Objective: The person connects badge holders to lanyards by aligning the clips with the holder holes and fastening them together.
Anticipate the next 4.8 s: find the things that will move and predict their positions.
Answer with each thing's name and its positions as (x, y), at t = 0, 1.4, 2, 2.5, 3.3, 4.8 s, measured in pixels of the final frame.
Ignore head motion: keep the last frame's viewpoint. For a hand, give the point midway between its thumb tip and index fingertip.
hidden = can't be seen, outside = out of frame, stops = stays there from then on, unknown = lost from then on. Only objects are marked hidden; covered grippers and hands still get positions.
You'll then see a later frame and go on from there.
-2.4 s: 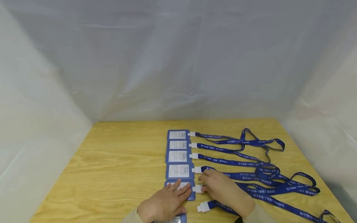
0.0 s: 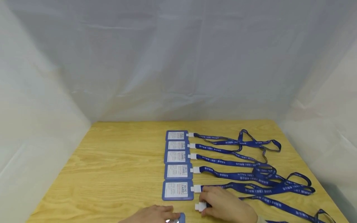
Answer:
blue lanyard with white clip: (268, 201) (269, 204) (269, 206) (269, 209) (275, 214) (272, 215)
right hand: (193, 207) (191, 211) (192, 211) (189, 214) (190, 208) (188, 207)

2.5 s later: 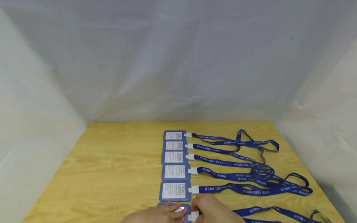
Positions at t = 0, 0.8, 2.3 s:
blue lanyard with white clip: (267, 210) (273, 215) (270, 217)

